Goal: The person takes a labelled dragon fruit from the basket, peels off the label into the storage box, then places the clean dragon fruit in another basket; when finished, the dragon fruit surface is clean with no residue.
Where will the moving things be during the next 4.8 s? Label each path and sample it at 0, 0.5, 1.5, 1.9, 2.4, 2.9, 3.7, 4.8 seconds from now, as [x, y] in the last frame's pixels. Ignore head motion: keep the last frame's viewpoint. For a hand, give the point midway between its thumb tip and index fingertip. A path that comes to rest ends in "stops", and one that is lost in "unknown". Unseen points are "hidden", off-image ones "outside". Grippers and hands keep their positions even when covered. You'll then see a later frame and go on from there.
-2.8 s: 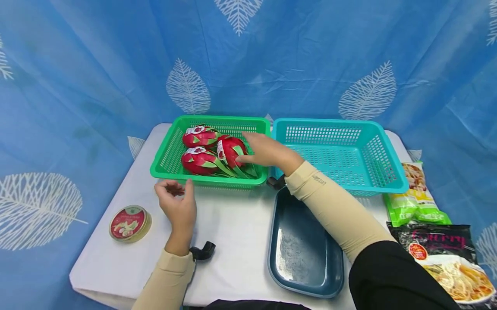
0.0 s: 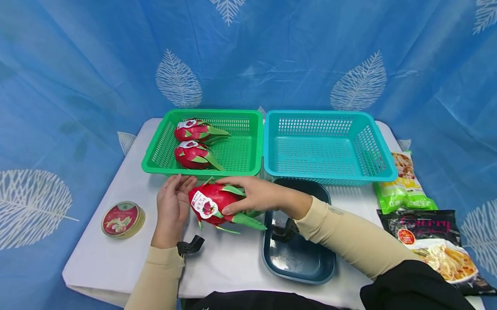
white and red fruit label: [204, 205] [206, 204] [213, 202] [249, 203] [295, 204] [287, 213] [291, 214] [291, 214]
left hand: [180, 174] [202, 186] [218, 198] stops
right hand: [220, 196] [219, 198] [223, 200] [218, 212] [302, 203] [296, 209] [320, 190] [362, 178]

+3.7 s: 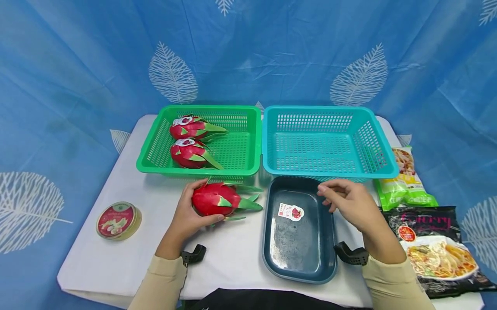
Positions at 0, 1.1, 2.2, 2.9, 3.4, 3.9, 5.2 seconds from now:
red dragon fruit: [215, 200] [216, 202] [268, 144] [303, 154] [298, 157] stops
left hand: [216, 197] [217, 197] [268, 138] [306, 149] [295, 157] [296, 154] [154, 169]
right hand: [321, 188] [364, 176] stops

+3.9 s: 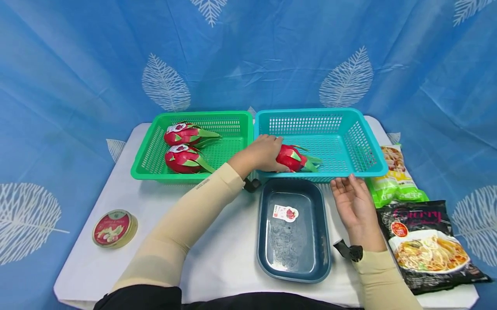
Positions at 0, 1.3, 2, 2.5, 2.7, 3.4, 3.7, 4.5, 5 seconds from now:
left hand: [287, 155] [148, 175] [163, 174] stops
right hand: [354, 176] [353, 174] [352, 175] [340, 180] [322, 174] [201, 150] [190, 152] [182, 154] [182, 152]

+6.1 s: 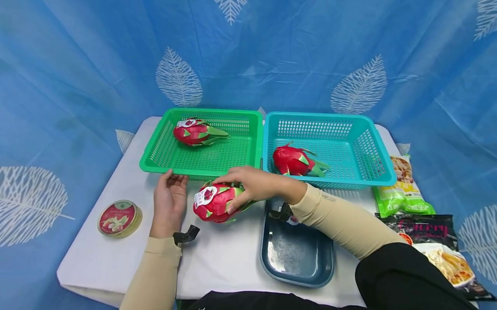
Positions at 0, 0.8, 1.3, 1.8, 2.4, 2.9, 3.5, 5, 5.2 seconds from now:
white and red fruit label: [205, 196] [203, 203] [210, 204] [210, 201] [213, 199] [214, 198] [216, 199] [289, 233] [289, 233]
left hand: [172, 167] [173, 168] [188, 170] [216, 199] [222, 201] stops
right hand: [220, 197] [218, 203] [224, 203] [226, 201] [224, 195] [224, 194] [229, 195] [314, 203] [338, 189]

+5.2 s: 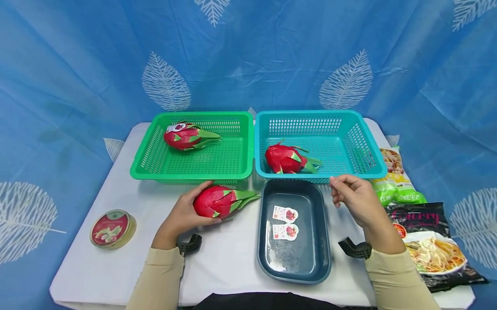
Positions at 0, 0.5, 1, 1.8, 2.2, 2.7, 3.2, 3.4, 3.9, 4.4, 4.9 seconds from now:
red dragon fruit: [215, 202] [215, 202] [215, 202] [215, 203] [200, 211] [239, 142] [298, 118] [307, 122] [288, 131] [285, 136] [285, 136]
left hand: [218, 201] [217, 201] [217, 201] [217, 201] [205, 209] [242, 141] [300, 118] [309, 122] [288, 131] [290, 115] [205, 140]
right hand: [331, 185] [338, 185] [347, 179] stops

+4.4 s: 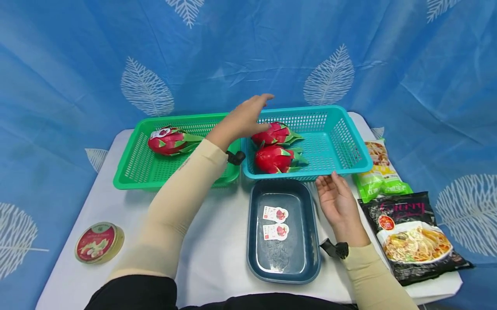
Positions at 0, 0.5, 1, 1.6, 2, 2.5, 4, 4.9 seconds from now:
left hand: [273, 114] [186, 144] [146, 191] [158, 182] stops
right hand: [335, 172] [334, 173] [334, 173] [335, 173] [334, 173] [329, 174] [184, 134] [177, 141]

